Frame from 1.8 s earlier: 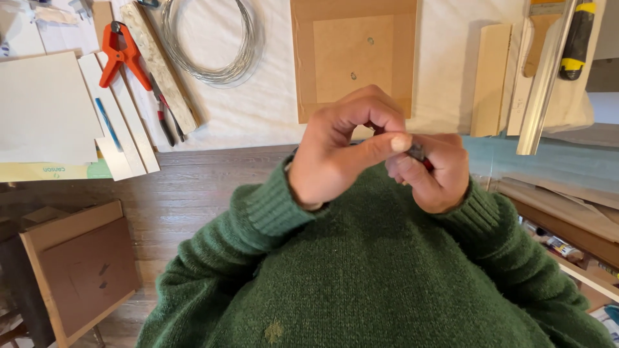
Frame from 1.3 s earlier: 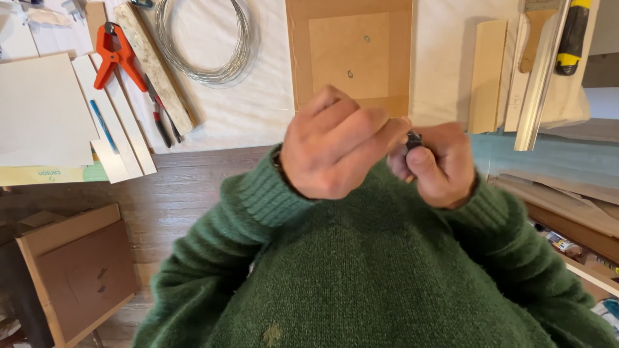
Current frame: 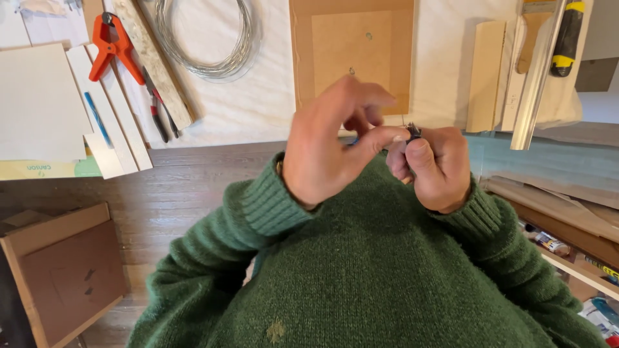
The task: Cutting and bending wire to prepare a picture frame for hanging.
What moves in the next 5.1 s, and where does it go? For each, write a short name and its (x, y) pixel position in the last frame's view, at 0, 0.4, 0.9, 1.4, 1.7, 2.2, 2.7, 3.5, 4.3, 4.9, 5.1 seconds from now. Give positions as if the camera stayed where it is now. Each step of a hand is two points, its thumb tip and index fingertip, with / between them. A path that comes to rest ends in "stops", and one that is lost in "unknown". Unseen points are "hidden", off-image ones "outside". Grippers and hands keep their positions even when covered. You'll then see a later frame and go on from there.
small red-handled round-nose pliers: (414, 135) (414, 140) (409, 137) (416, 130) (418, 135) (425, 126) (413, 130) (416, 129) (411, 132) (411, 133) (416, 127)
thin piece of wire: (403, 120) (408, 126) (403, 133) (407, 119) (414, 116) (425, 112) (405, 125) (403, 111) (407, 119) (408, 122) (411, 110)
left hand: (401, 135)/(385, 102) (384, 137)/(397, 112) (391, 135)/(387, 131) (371, 135)/(395, 114) (408, 122)/(405, 127) (386, 138)/(414, 96) (394, 125)/(396, 129) (405, 125)/(390, 96) (398, 149)/(391, 117) (397, 121)/(393, 116) (381, 132)/(394, 96)
right hand: (414, 145)/(403, 167) (424, 145)/(401, 175) (409, 142)/(411, 160) (421, 140)/(406, 165) (415, 144)/(409, 158) (435, 131)/(409, 160) (411, 137)/(411, 164) (419, 133)/(403, 164) (416, 139)/(402, 171) (413, 138)/(401, 165) (421, 131)/(401, 166)

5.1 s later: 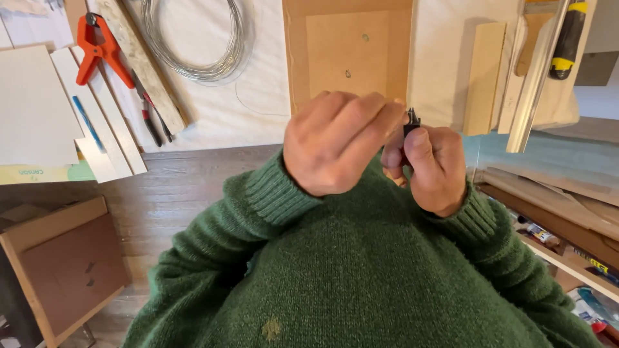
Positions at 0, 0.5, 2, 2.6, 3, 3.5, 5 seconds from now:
small red-handled round-nose pliers: (412, 127) (400, 138) hidden (418, 96) (319, 79) (251, 68) (342, 151)
large pliers with red and black handles: (146, 104) (146, 104) (146, 98) (118, 103) (232, 97) (220, 102) (438, 119)
thin piece of wire: (407, 110) (395, 130) hidden hidden (333, 33) hidden (379, 108)
left hand: (377, 133)/(390, 97) (380, 128)/(387, 137) (162, 119)/(138, 106) (132, 104)/(130, 109) (244, 111)/(239, 107) (268, 126)/(242, 91) (347, 162)/(315, 138)
right hand: (417, 132)/(398, 167) (397, 146)/(399, 169) (602, 87)/(560, 115) (444, 86)/(404, 107) (338, 71)/(302, 83) (251, 75)/(236, 70) (393, 146)/(386, 139)

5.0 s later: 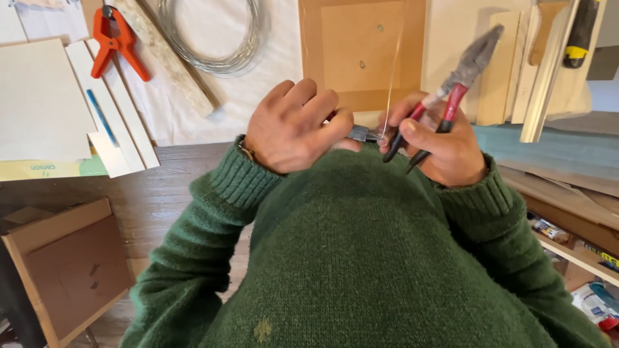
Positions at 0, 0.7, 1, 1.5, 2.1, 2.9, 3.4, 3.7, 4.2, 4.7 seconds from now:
small red-handled round-nose pliers: (354, 131) (368, 133) (367, 136) (379, 129) (391, 131) (406, 147) (421, 157) (416, 148) (391, 139) (390, 139)
large pliers with red and black handles: (452, 89) (452, 99) (454, 100) (424, 167) (442, 159) (445, 149) (442, 109) (439, 98) (430, 158) (432, 162)
thin piece of wire: (391, 87) (408, 94) (403, 98) (421, 97) (437, 92) (468, 131) (434, 146) (433, 135) (448, 103) (447, 106)
left hand: (358, 143)/(327, 118) (360, 131)/(345, 120) (365, 116)/(334, 119) (392, 169)/(330, 121) (406, 167)/(344, 118) (425, 177)/(390, 146) (414, 141)/(399, 192) (401, 126)/(394, 184) (414, 180)/(348, 132) (411, 177)/(352, 130)
right hand: (404, 126)/(398, 120) (404, 132)/(399, 132) (424, 120)/(407, 123) (409, 175)/(400, 154) (419, 171)/(424, 157) (414, 147)/(427, 131) (408, 84)/(432, 76) (406, 83)/(426, 62) (398, 161)/(404, 132) (397, 167)/(404, 149)

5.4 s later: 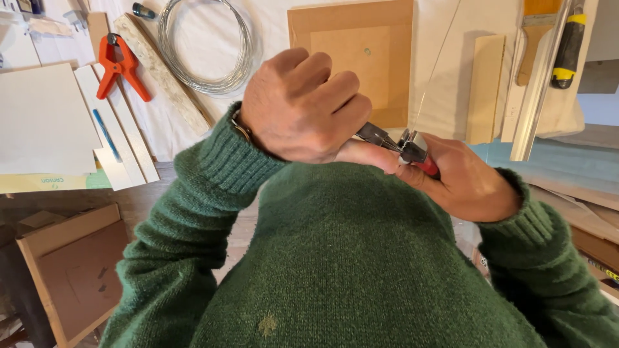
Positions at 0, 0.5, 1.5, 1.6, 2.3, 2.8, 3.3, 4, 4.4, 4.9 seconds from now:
thin piece of wire: (424, 99) (433, 102) (437, 104) (437, 103) (432, 109) (427, 92) (424, 87) (425, 90) (423, 91) (419, 92)
left hand: (383, 167)/(319, 118) (392, 176)/(327, 114) (381, 163)/(314, 99) (381, 164)/(312, 98) (393, 173)/(331, 106) (386, 165)/(334, 117) (393, 162)/(330, 120) (398, 159)/(331, 122) (403, 158)/(332, 124) (399, 168)/(335, 130)
right hand: (395, 169)/(406, 155) (387, 169)/(386, 149) (399, 166)/(403, 145) (399, 165)/(402, 145) (389, 162)/(393, 147) (381, 155)/(393, 135) (383, 154)/(393, 136) (381, 157)/(383, 149) (383, 163)/(377, 171) (386, 166)/(383, 172)

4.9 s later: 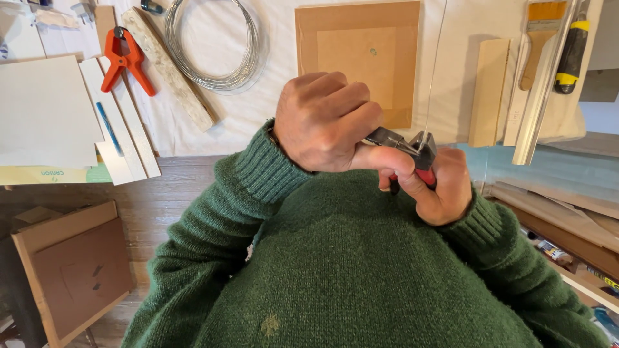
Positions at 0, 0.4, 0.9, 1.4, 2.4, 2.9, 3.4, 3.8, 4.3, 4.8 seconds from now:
small red-handled round-nose pliers: (383, 137) (386, 135) (385, 135) (381, 133) (381, 136) (380, 138) (379, 139) (379, 140) (377, 142) (373, 149)
thin piece of wire: (430, 95) (435, 93) (434, 93) (432, 91) (433, 91) (434, 92) (434, 93) (432, 93) (437, 93) (430, 110)
left hand: (409, 170)/(346, 131) (418, 166)/(345, 133) (416, 164)/(344, 133) (412, 161)/(352, 133) (411, 161)/(355, 138) (409, 164)/(356, 138) (409, 164)/(355, 139) (408, 163)/(355, 138) (406, 167)/(351, 142) (401, 171)/(352, 146)
right hand: (394, 168)/(390, 175) (394, 161)/(399, 158) (390, 159)/(403, 159) (390, 155)/(398, 143) (392, 161)/(399, 154) (392, 164)/(396, 150) (392, 165)/(396, 149) (391, 166)/(396, 151) (391, 167)/(393, 157) (388, 172)/(389, 178)

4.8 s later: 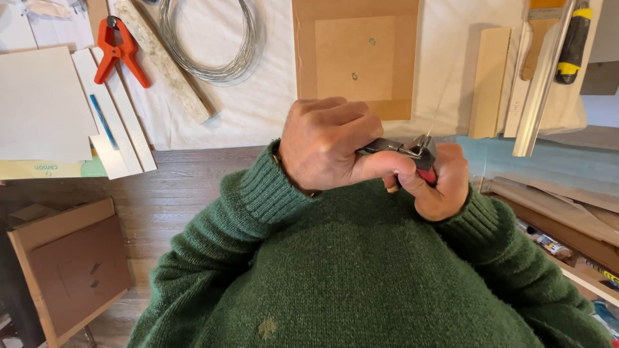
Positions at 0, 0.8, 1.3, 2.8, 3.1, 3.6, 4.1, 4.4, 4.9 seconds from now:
small red-handled round-nose pliers: (379, 146) (386, 143) (366, 155) (359, 126) (364, 128) (365, 112) (386, 102) (389, 105) (377, 123)
large pliers with red and black handles: (426, 166) (414, 157) (407, 165) (417, 136) (403, 125) (405, 111) (415, 107) (411, 106) (413, 89)
thin piece of wire: (438, 106) (449, 97) (438, 116) hidden (402, 124) (402, 108) (407, 95) (414, 80) (402, 113)
left hand: (408, 169)/(358, 143) (383, 145)/(365, 147) (382, 183)/(357, 155) (392, 129)/(351, 130) (398, 138)/(351, 132) (398, 123)/(354, 117) (399, 118)/(372, 103) (397, 119)/(367, 109) (388, 138)/(353, 125)
right hand: (394, 170)/(394, 176) (384, 154)/(389, 125) (381, 160)/(388, 142) (403, 148)/(423, 93) (399, 133)/(411, 94) (408, 118)/(409, 84) (418, 108)/(418, 92) (410, 105)/(417, 93) (405, 91)/(416, 83)

